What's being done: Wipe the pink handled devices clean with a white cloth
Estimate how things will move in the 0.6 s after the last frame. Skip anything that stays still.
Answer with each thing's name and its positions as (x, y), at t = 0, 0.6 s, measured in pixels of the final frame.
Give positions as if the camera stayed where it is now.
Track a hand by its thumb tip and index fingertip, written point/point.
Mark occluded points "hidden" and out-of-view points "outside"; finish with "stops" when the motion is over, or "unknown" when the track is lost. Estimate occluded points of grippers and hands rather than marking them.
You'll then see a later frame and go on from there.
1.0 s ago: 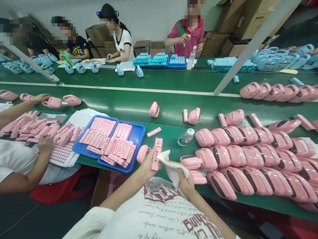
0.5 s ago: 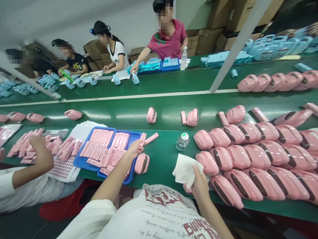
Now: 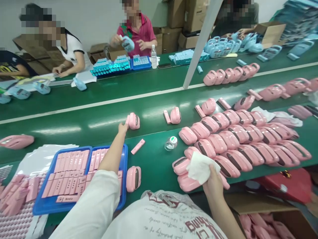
white cloth: (200, 167) (207, 176)
left hand: (128, 121)/(126, 120) (183, 172)/(190, 174)
right hand: (209, 163)/(204, 161) (214, 171)/(210, 168)

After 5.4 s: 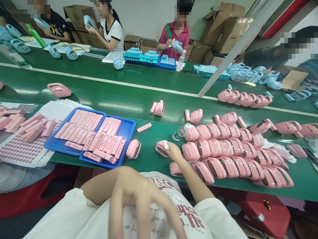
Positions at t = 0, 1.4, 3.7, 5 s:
white cloth: (166, 145) (171, 172) (183, 166) (174, 152)
pink handled device: (162, 149) (163, 190) (154, 162) (154, 153)
right hand: (166, 149)/(164, 147) (179, 188)/(166, 172) (187, 168)/(176, 159) (165, 172)/(165, 156)

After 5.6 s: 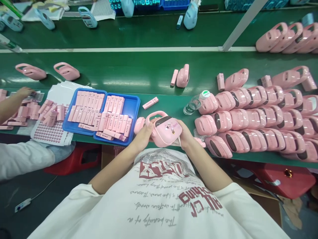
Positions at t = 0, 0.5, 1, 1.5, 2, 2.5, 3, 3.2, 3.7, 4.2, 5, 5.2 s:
white cloth: (179, 138) (168, 100) (159, 67) (161, 69) (164, 101) (135, 132) (163, 117) (153, 147) (155, 130) (175, 142) (173, 133) (180, 130)
pink handled device: (165, 130) (161, 123) (154, 78) (164, 74) stops
small pink stick microphone: hidden hidden hidden hidden (117, 122) (138, 115) (158, 134) (152, 126) (150, 144) (146, 147) (142, 150) (146, 130)
left hand: (154, 120)/(162, 118) (151, 124)/(153, 118) (122, 126)/(121, 123) (126, 130)/(129, 131) (125, 125)/(124, 124) (134, 121)/(147, 125) (152, 122)/(160, 128) (148, 120)/(155, 128) (152, 125)/(159, 135) (147, 148)/(149, 148) (144, 154)/(145, 147) (144, 137)/(148, 127)
right hand: (171, 118)/(167, 122) (157, 110)/(159, 105) (153, 73)/(155, 68) (163, 71)/(162, 66) (166, 96)/(168, 96) (139, 147)/(128, 138) (167, 131)/(159, 117) (164, 151)/(150, 149) (154, 148)/(146, 137) (177, 146)/(171, 142) (183, 126)/(176, 126) (189, 123)/(186, 124)

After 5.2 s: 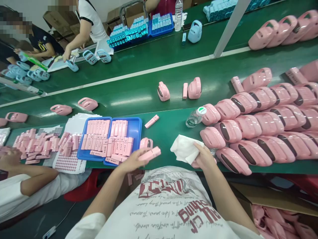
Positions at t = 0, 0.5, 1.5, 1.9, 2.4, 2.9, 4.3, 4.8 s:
white cloth: (185, 149) (223, 166) (205, 155) (198, 150) (219, 159) (174, 157) (216, 105) (222, 108)
small pink stick microphone: (150, 155) (150, 93) (157, 93) stops
pink handled device: (211, 159) (211, 159) (198, 159) (179, 149) (170, 155) (181, 154) (164, 171) (155, 175)
clear plastic bottle: (195, 118) (195, 118) (195, 118) (195, 118) (195, 118) (195, 118) (194, 122) (197, 127)
left hand: (149, 160)/(152, 149) (155, 94)/(155, 94) (163, 106)/(161, 104) (172, 159)/(172, 137) (161, 173)/(164, 148) (170, 176)/(161, 143) (151, 182)/(157, 154) (145, 170)/(158, 156)
right hand: (192, 141)/(191, 141) (234, 162)/(231, 161) (208, 160)/(203, 156) (189, 141)/(187, 139) (236, 162)/(220, 147) (179, 192)/(165, 179) (213, 102)/(214, 100) unknown

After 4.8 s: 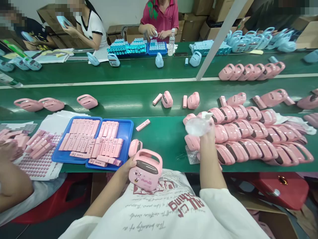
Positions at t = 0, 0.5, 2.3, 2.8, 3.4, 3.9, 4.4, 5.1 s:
white cloth: (202, 117) (206, 120) (165, 158) (165, 159) (154, 167) (181, 160) (174, 160) (151, 166)
pink handled device: (146, 171) (148, 166) (161, 174) (160, 175) (160, 175) (161, 174) (161, 174) (163, 175)
left hand: (137, 164)/(149, 154) (137, 168)/(152, 155) (156, 180)/(159, 162) (157, 183)/(159, 158) unknown

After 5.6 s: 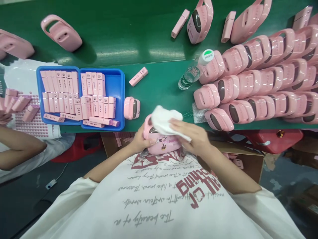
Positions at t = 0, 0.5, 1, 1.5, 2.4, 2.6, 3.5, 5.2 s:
white cloth: (166, 121) (181, 121) (173, 113) (172, 114) (169, 112) (167, 111) (212, 89) (168, 95)
pink handled device: (161, 137) (164, 135) (164, 136) (162, 136) (160, 135) (159, 134) (147, 109) (131, 109)
pink handled device: (207, 96) (207, 96) (207, 96) (207, 96) (207, 96) (207, 96) (204, 97) (146, 116)
left hand: (157, 143)/(160, 120) (159, 148)/(161, 122) (163, 150)/(162, 120) (162, 152)/(161, 121) (162, 149)/(160, 117) (161, 146)/(160, 116) (149, 118)/(148, 111) (121, 120)/(162, 103)
right hand: (177, 137)/(168, 131) (192, 131)/(185, 128) (166, 140)/(172, 115) (167, 136)/(171, 119) (159, 133)/(167, 120) (163, 124)/(167, 120) (209, 93)/(212, 91) (165, 130)/(154, 92)

